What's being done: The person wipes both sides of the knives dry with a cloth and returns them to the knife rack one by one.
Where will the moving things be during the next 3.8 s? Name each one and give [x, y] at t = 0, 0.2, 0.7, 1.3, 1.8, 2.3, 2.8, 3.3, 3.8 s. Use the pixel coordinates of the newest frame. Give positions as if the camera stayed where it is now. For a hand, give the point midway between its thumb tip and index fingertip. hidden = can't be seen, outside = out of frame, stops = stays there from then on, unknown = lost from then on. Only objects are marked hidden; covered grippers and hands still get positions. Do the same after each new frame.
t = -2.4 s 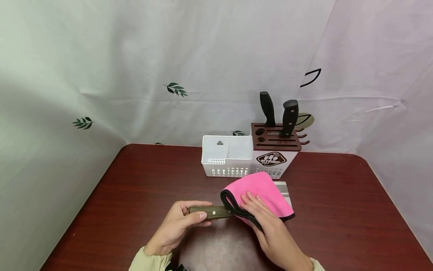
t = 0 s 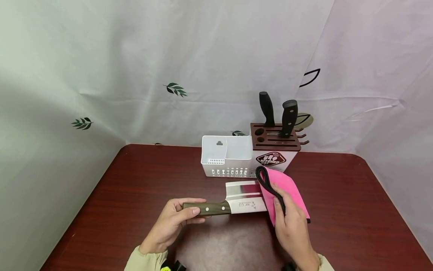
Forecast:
cleaver with olive wooden handle: [237, 204] [237, 204] [238, 204] [239, 209] [236, 212] [228, 213] [220, 214] [225, 213] [239, 210]
pink cloth with black trim: [282, 194] [282, 195] [280, 195] [266, 198] [260, 198] [257, 200] [254, 200] [257, 199] [267, 199]
left hand: [199, 209] [200, 209] [201, 210] [205, 212] stops
right hand: [272, 193] [268, 194] [262, 199] [250, 209] [246, 212] [244, 217] [237, 221] [241, 219] [251, 213]

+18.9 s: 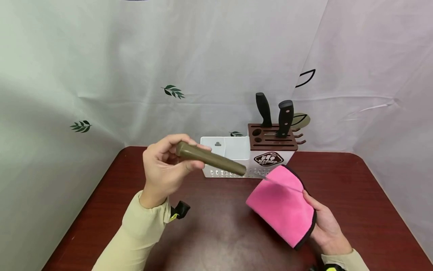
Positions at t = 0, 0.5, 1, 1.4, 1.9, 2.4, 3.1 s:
cleaver with olive wooden handle: [245, 171] [242, 138] [241, 126] [243, 125] [248, 127] [256, 130] [267, 131]
pink cloth with black trim: hidden hidden hidden [331, 159] [316, 169] [313, 178] [311, 182]
left hand: [197, 157] [188, 116] [192, 99] [199, 96] [213, 100] [232, 104] [263, 102]

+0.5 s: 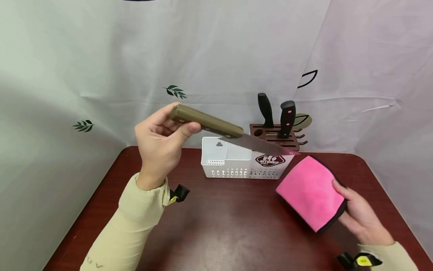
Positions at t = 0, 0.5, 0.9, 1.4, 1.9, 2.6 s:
cleaver with olive wooden handle: [245, 139] [243, 126] [245, 125] [250, 127] [259, 130] [269, 131]
pink cloth with black trim: hidden hidden [333, 160] [317, 169] [315, 179] [312, 183]
left hand: [191, 116] [195, 99] [202, 96] [215, 100] [234, 104] [265, 102]

